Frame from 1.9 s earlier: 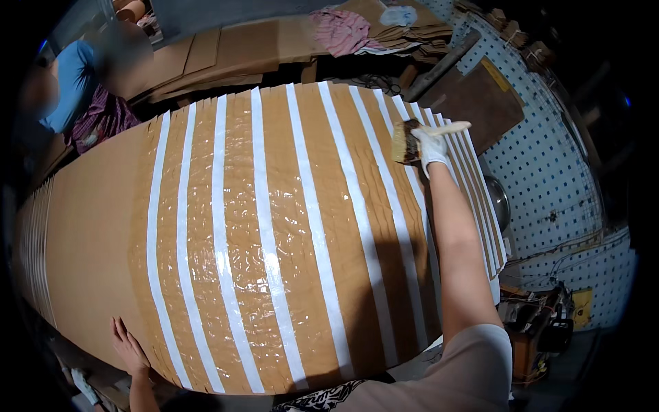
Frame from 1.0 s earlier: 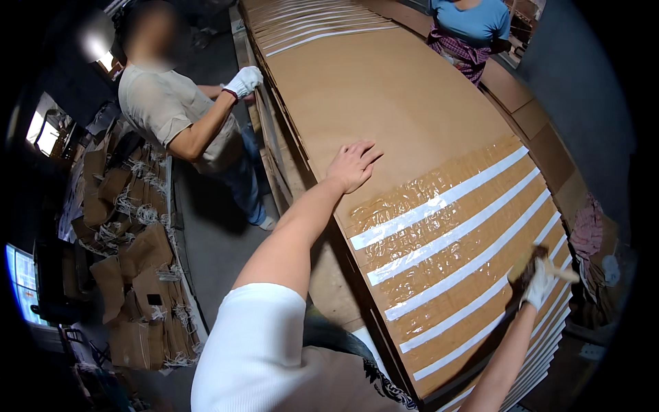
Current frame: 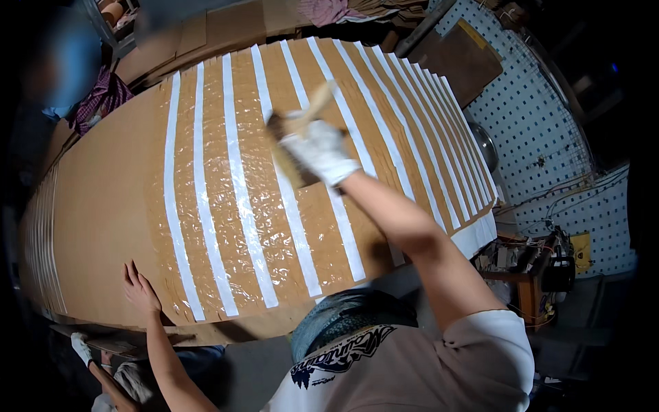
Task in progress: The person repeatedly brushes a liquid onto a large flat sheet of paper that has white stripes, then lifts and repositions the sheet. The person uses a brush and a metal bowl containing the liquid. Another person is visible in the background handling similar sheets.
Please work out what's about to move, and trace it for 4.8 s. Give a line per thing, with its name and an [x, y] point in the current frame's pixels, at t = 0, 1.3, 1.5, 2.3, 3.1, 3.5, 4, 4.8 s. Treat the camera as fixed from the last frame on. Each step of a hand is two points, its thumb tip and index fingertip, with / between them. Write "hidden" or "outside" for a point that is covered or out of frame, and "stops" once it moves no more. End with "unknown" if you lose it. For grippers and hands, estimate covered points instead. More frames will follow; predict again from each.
wide wooden-handled brush: [292, 134] [362, 204] [314, 225] [420, 239] [434, 216] [398, 119] [357, 44] [329, 6]
right hand: [293, 138]/[302, 132] [357, 220]/[364, 206] [319, 237]/[327, 215] [422, 242]/[416, 238] [440, 223]/[436, 209] [403, 122]/[410, 112] [362, 46]/[368, 42] [329, 7]/[342, 9]

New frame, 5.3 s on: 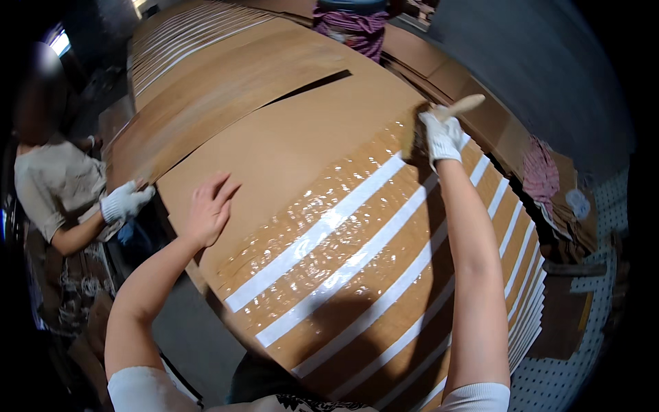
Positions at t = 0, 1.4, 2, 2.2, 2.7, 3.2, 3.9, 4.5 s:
wide wooden-handled brush: [427, 124] [295, 253] [276, 276] [317, 316] [399, 363] [319, 308] [349, 350] [370, 370]
left hand: [226, 205]/[235, 184] [248, 201]/[255, 179] [242, 200]/[249, 180] [241, 199]/[248, 180] [226, 247]/[220, 244] [214, 253]/[218, 248] [209, 254]/[216, 248] [213, 252]/[215, 236]
right hand: [428, 116]/[434, 116] [296, 252]/[319, 238] [279, 278]/[304, 266] [314, 311]/[341, 300] [400, 359]/[431, 353] [315, 302]/[347, 292] [345, 346]/[372, 339] [360, 374]/[384, 363]

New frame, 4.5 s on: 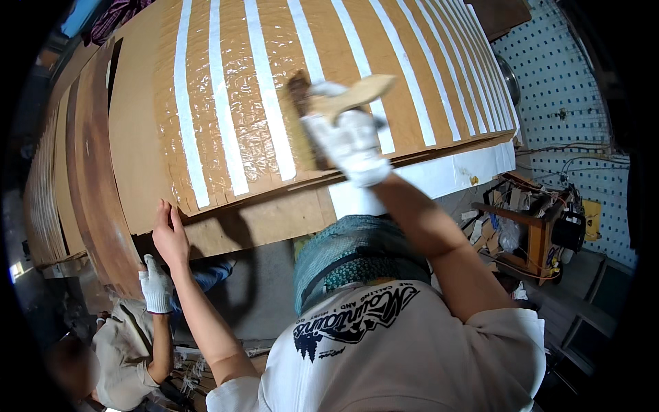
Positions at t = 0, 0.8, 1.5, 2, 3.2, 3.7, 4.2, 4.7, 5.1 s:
wide wooden-handled brush: [317, 111] [476, 99] [448, 52] outside outside [320, 101] [394, 63] [507, 104] [506, 136]
brown paper sheet with white edge stripe: [147, 113] [147, 113] [147, 113] [147, 113] [147, 113] [147, 113] [147, 113] [135, 133] [135, 117]
left hand: [172, 210]/[165, 204] [185, 213]/[167, 218] [193, 226]/[175, 224] [192, 242]/[169, 231] [195, 249]/[165, 237] [197, 234]/[168, 215] [193, 229]/[165, 202] [208, 206]/[195, 207] [183, 193]/[180, 197]
right hand: [315, 121]/[317, 95] [474, 97]/[478, 88] [451, 57]/[449, 42] outside outside [333, 83]/[300, 71] [409, 63]/[403, 44] [526, 116]/[514, 106] [524, 149]/[511, 136]

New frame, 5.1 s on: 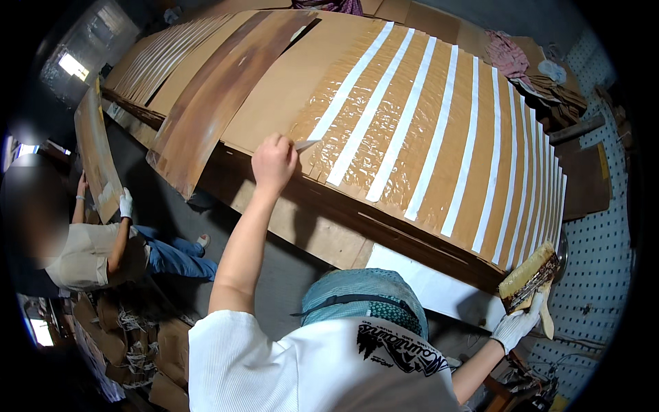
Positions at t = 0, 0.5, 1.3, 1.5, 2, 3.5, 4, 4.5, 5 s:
wide wooden-handled brush: [533, 280] [525, 275] [523, 276] [523, 279] [521, 273] [513, 269] [515, 271] [515, 273] [513, 278]
brown paper sheet with white edge stripe: [304, 77] [310, 71] [317, 64] [317, 64] [316, 63] [315, 71] [307, 75] [312, 78] [312, 78]
left hand: [294, 150]/[290, 150] [279, 128]/[277, 129] [263, 113]/[262, 113] [265, 114]/[265, 113] [266, 118]/[267, 118] [275, 137]/[276, 137] [287, 149]/[284, 144] [329, 188]/[331, 178] [324, 159]/[324, 159]
right hand: [542, 295]/[537, 284] [536, 287]/[533, 277] [533, 288]/[534, 278] [532, 290]/[534, 280] [530, 284]/[529, 274] [524, 277]/[523, 270] [525, 281]/[524, 273] [527, 283]/[524, 273] [523, 287]/[520, 279]

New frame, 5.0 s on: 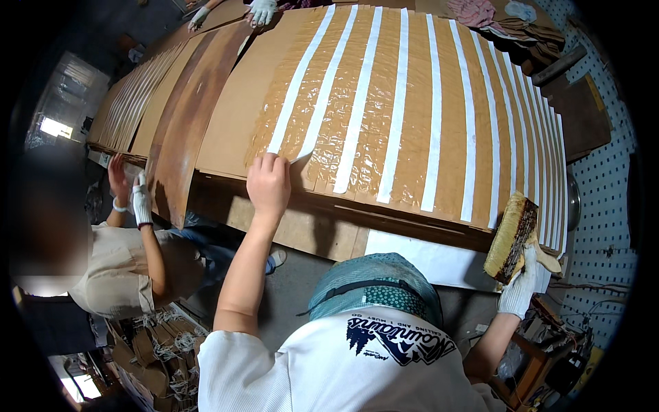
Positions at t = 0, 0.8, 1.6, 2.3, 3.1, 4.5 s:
brown paper sheet with white edge stripe: [317, 82] [320, 69] [315, 88] stops
left hand: [284, 163]/[284, 163] [250, 145]/[247, 146] [339, 190]/[337, 189] [295, 145]/[292, 145] [383, 198]/[377, 191] [387, 192]/[382, 193]

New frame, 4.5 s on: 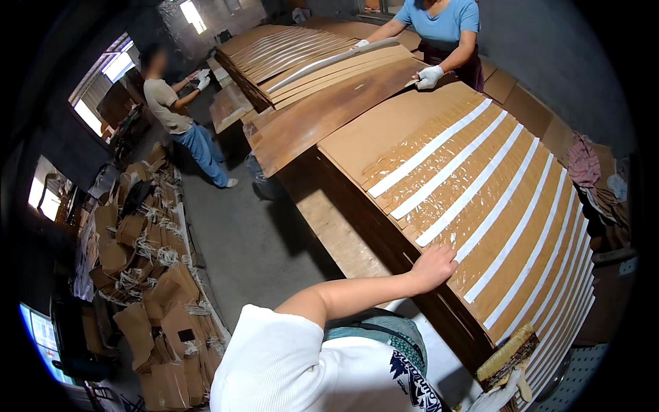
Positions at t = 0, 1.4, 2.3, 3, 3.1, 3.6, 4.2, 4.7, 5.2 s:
wide wooden-handled brush: [512, 360] [510, 403] [511, 385] [521, 381] stops
left hand: [449, 269]/[446, 266] [435, 267]/[450, 243] [428, 264]/[439, 240] [441, 268]/[450, 248] [438, 262]/[446, 250] [441, 250]/[448, 246] [443, 249]/[451, 249] [461, 298]/[462, 287] [464, 294]/[466, 294]
right hand: [518, 373]/[517, 367] [517, 408]/[518, 403] [513, 389]/[501, 403] [548, 355]/[553, 352] [551, 338]/[554, 335] [432, 287]/[443, 271] [425, 290]/[442, 274] [456, 321]/[470, 309] [459, 324]/[471, 312]

